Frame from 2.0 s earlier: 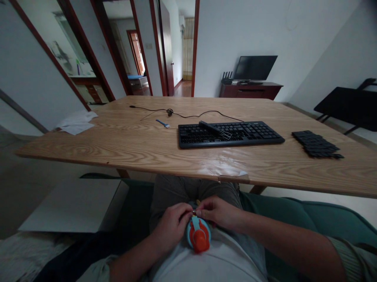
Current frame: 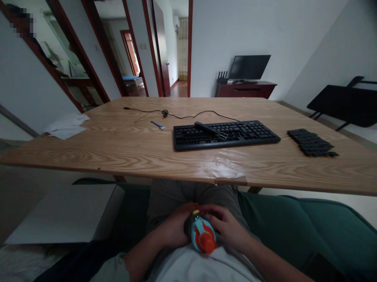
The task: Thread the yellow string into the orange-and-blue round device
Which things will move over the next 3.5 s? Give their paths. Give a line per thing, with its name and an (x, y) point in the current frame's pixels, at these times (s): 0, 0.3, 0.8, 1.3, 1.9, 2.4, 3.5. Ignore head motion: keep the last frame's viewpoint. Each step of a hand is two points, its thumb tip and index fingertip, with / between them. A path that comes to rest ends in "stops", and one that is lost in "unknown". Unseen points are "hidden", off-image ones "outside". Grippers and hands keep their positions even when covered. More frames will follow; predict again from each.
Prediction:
yellow string: (196, 212) (197, 210) (199, 208) (201, 208) (203, 197) (212, 208) (210, 207)
left hand: (199, 239)/(206, 215) (200, 237)/(207, 213) (194, 249)/(201, 207) (202, 217)/(204, 219) (201, 212)/(202, 216) (200, 211)/(198, 216) (199, 216)/(200, 221)
right hand: (204, 214)/(197, 211) (201, 210)/(198, 210) (201, 209)/(200, 210) (201, 210)/(201, 211) (203, 198)/(204, 197) (207, 212)/(200, 209) (202, 214)/(207, 218)

